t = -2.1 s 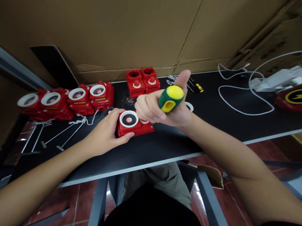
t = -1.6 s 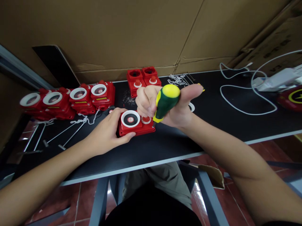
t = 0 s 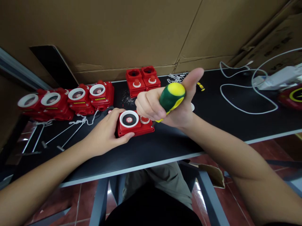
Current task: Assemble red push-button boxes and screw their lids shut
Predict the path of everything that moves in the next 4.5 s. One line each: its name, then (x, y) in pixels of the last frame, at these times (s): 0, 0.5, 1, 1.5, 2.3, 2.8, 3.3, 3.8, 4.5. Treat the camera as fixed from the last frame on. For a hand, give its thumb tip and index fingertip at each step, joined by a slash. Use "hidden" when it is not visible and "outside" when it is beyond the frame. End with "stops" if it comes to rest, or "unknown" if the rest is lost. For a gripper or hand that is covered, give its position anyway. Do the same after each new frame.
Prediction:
green and yellow screwdriver: (171, 99) (167, 101) (172, 96) (172, 100) (163, 101) (164, 92) (164, 100) (164, 99) (172, 92)
right hand: (209, 71)/(166, 119) (217, 104)/(155, 109) (232, 50)/(165, 115) (193, 63)/(169, 120) (190, 101)/(151, 105) (191, 58)/(157, 113) (181, 72)/(152, 111) (180, 96)/(158, 99) unknown

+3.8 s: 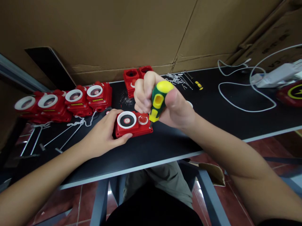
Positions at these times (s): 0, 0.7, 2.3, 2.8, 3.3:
green and yellow screwdriver: (159, 101) (166, 95) hidden (154, 107) (155, 117)

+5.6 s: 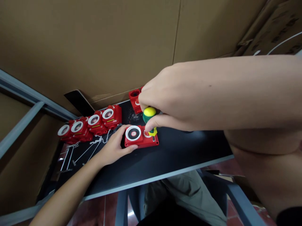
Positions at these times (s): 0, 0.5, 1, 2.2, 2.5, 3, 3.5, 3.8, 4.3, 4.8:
green and yellow screwdriver: hidden hidden (167, 75) (184, 73) (187, 73) (190, 87) (188, 90) (181, 81) (166, 98) (161, 117)
left hand: (138, 145)/(134, 129) (138, 146)/(134, 130) (135, 147)/(131, 127) (139, 150)/(135, 127) (139, 149)/(136, 130) (138, 148)/(136, 129) (139, 151)/(136, 129) (137, 147)/(136, 129) (133, 148)/(139, 141) (135, 144)/(148, 138)

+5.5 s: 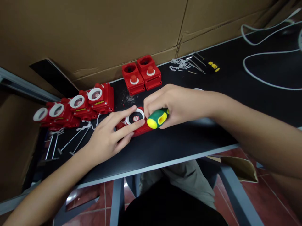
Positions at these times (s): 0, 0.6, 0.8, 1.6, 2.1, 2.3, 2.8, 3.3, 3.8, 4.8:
green and yellow screwdriver: (158, 119) (159, 129) (173, 95) (156, 74) (169, 67) (165, 72) (160, 75) (161, 76) (170, 68) (172, 69)
right hand: (154, 125)/(153, 123) (159, 123)/(156, 130) (152, 117)/(157, 116) (103, 85)/(157, 95) (116, 72)/(165, 91) (112, 79)/(162, 96) (109, 84)/(161, 98) (116, 82)/(159, 99) (118, 76)/(165, 91) (127, 65)/(167, 92)

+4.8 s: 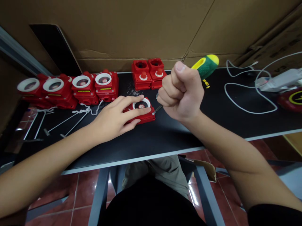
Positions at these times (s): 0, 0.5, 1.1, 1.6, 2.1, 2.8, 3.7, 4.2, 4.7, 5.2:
green and yellow screwdriver: (201, 70) (182, 82) (201, 77) (198, 75) (178, 77) (170, 77) (160, 91) (162, 96) (158, 86) (157, 75)
red push-button box with white ring: (140, 112) (140, 110) (140, 109) (140, 109) (141, 110) (142, 117) (138, 112) (137, 112) (138, 113) (135, 107)
left hand: (135, 118)/(149, 109) (135, 120)/(151, 115) (135, 119)/(151, 113) (135, 119)/(150, 112) (135, 118)/(147, 113) (176, 83)/(165, 70) (144, 121)/(147, 100) (144, 121)/(147, 100) (144, 121)/(147, 102) (142, 115)/(142, 98)
right hand: (178, 54)/(182, 89) (157, 73)/(172, 99) (170, 61)/(180, 95) (167, 62)/(178, 93) (145, 72)/(162, 99) (138, 79)/(152, 89) (168, 88)/(157, 91) (133, 91)/(189, 76) (160, 108)/(144, 72) (167, 61)/(144, 70)

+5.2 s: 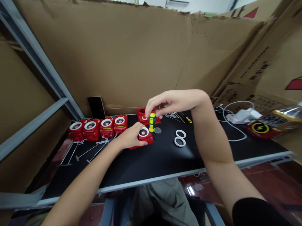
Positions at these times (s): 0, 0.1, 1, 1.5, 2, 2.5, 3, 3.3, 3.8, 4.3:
green and yellow screwdriver: (152, 122) (153, 121) (155, 120) (154, 119) (156, 118) stops
right hand: (155, 118)/(147, 119) (156, 116)/(148, 119) (146, 112)/(164, 117) (158, 112)/(149, 115) (162, 113)/(153, 116) (157, 114)/(152, 117) (149, 113)/(160, 117) (151, 112)/(161, 116) (161, 111)/(157, 112) (163, 112)/(154, 113)

